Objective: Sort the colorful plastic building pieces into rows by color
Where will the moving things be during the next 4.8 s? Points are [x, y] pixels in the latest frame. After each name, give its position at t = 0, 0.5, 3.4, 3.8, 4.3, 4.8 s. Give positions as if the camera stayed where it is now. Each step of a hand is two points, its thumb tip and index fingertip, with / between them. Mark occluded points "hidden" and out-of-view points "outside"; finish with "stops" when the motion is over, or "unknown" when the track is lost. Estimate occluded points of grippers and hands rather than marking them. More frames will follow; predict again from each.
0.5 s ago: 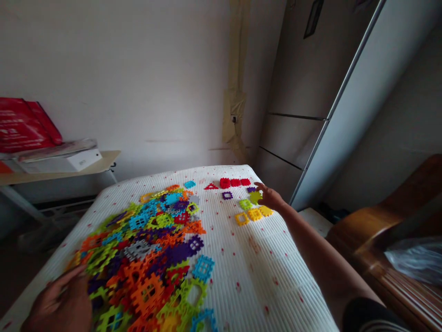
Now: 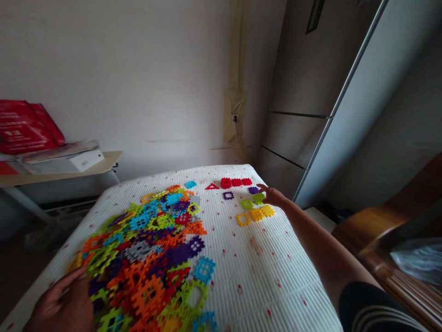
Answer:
right hand: [266, 202]/[256, 186] [266, 202]/[256, 190] [231, 211]/[237, 206] [231, 210]/[236, 206] [157, 228]/[157, 227] [151, 228]/[151, 227]

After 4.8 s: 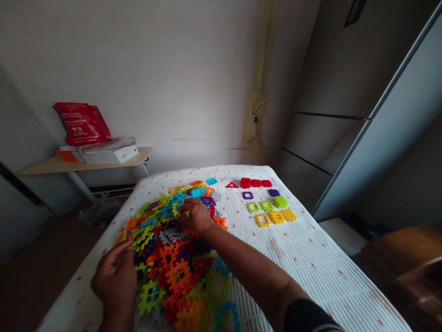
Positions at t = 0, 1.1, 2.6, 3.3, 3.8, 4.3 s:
lime green square frame piece: [185, 213] [233, 221] [247, 206] [253, 206] stops
right hand: [181, 217]/[180, 215] [239, 230]/[234, 216] [246, 212]/[251, 204] [254, 211]/[258, 205] [243, 212]/[243, 207] [218, 225]/[222, 219]

